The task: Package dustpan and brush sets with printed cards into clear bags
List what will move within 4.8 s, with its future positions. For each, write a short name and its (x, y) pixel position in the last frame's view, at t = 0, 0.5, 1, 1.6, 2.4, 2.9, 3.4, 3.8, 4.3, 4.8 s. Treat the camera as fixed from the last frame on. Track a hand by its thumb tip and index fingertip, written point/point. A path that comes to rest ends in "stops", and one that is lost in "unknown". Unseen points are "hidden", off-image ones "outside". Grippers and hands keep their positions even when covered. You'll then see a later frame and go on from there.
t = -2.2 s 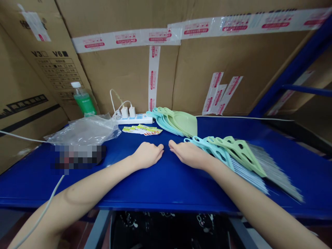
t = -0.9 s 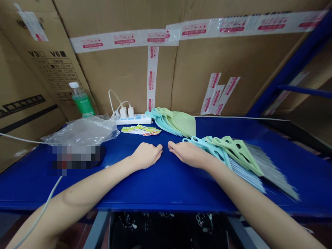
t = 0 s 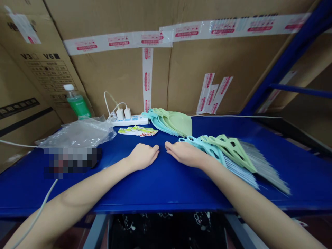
light green plastic dustpan: (179, 122) (179, 122) (179, 122) (179, 119) (176, 120) (154, 147) (165, 172) (164, 174) (166, 174) (167, 173)
green hand brush with grey bristles: (245, 156) (245, 156) (245, 156) (245, 156) (235, 154) (207, 139) (183, 146) (171, 152) (168, 172) (170, 173)
left hand: (157, 152)/(153, 153) (157, 151)/(153, 152) (157, 152)/(152, 153) (173, 133)/(177, 131) (169, 128)/(172, 130) (149, 162)/(150, 166) (160, 188)/(163, 187) (130, 145)/(130, 152) (135, 148)/(132, 158) (142, 150)/(135, 160)
right hand: (168, 151)/(168, 153) (168, 151)/(168, 152) (168, 151)/(167, 152) (186, 129)/(184, 134) (208, 138)/(201, 135) (171, 142)/(167, 141) (150, 154)/(148, 153) (137, 161)/(135, 154) (143, 159)/(139, 151) (147, 161)/(145, 157)

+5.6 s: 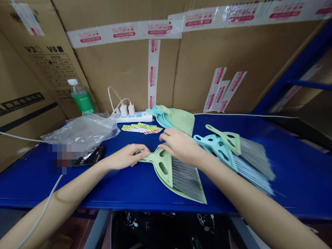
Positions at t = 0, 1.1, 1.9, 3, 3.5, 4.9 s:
left hand: (151, 154)/(150, 158) (150, 156)/(149, 160) (152, 154)/(145, 164) (152, 158)/(150, 166) (151, 157)/(151, 164) (151, 154)/(153, 159)
right hand: (161, 146)/(161, 143) (196, 142)/(184, 141) (155, 176)/(149, 148) unknown

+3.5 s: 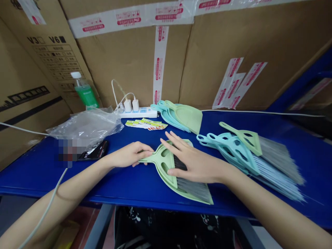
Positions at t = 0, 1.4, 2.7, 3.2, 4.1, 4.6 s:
light green plastic dustpan: (178, 170) (182, 171) (168, 168) stops
green hand brush with grey bristles: (175, 166) (178, 167) (164, 165) stops
colorful printed card: (153, 124) (153, 124) (153, 124) (151, 124) (176, 152) (179, 160)
left hand: (156, 155)/(155, 161) (156, 151)/(157, 157) (143, 154)/(134, 160) (141, 156)/(133, 161) (144, 155)/(135, 161) (144, 156)/(136, 162)
right hand: (164, 174)/(159, 141) (173, 178)/(166, 146) (175, 140)/(165, 132) (165, 128)/(163, 132) (181, 170)/(173, 169) (179, 180)/(166, 146)

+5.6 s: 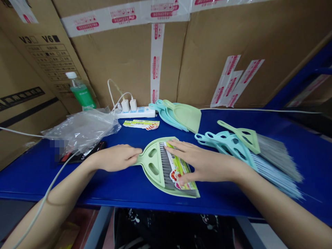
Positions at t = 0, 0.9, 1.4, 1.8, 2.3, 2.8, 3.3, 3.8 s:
light green plastic dustpan: (165, 166) (165, 167) (166, 167) (166, 167) (166, 167) (166, 168) (171, 168) (176, 168)
green hand brush with grey bristles: (162, 164) (162, 165) (162, 164) (162, 164) (163, 164) (163, 165) (167, 166) (172, 165)
colorful printed card: (179, 167) (178, 167) (179, 167) (179, 166) (178, 166) (179, 168) (184, 168) (190, 168)
left hand: (142, 157)/(133, 164) (142, 156)/(134, 163) (144, 154)/(134, 161) (144, 154)/(134, 161) (144, 155)/(134, 162) (144, 153)/(136, 161) (147, 153)/(143, 160) (149, 143)/(151, 154)
right hand: (175, 184)/(163, 147) (181, 142)/(174, 140) (201, 139)/(185, 137) (207, 140)/(191, 137) (205, 139)/(194, 138) (192, 135)/(180, 132) (176, 138)/(169, 140) (181, 137)/(175, 141)

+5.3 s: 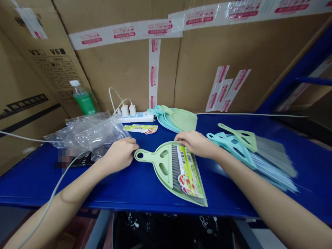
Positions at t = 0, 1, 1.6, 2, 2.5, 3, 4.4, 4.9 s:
light green plastic dustpan: (176, 171) (175, 165) (175, 165) (174, 168) (171, 166) (173, 167) (171, 159) (169, 161)
green hand brush with grey bristles: (172, 167) (172, 160) (171, 160) (171, 162) (166, 159) (167, 160) (167, 152) (165, 154)
colorful printed card: (188, 171) (187, 167) (186, 167) (185, 170) (180, 168) (181, 170) (177, 162) (176, 164)
clear plastic bag: (103, 136) (118, 144) (133, 143) (131, 141) (134, 139) (137, 140) stops
left hand: (129, 152)/(134, 158) (138, 161)/(149, 157) (141, 169)/(158, 169) (141, 156)/(146, 161) (143, 161)/(145, 161) (135, 153)/(140, 154) (136, 149)/(141, 148) (142, 160)/(144, 147)
right hand: (180, 140)/(176, 146) (184, 137)/(179, 140) (185, 137)/(179, 142) (186, 140)/(180, 145) (186, 141)/(180, 146) (185, 142)/(181, 147) (189, 139)/(183, 144) (186, 141)/(180, 145)

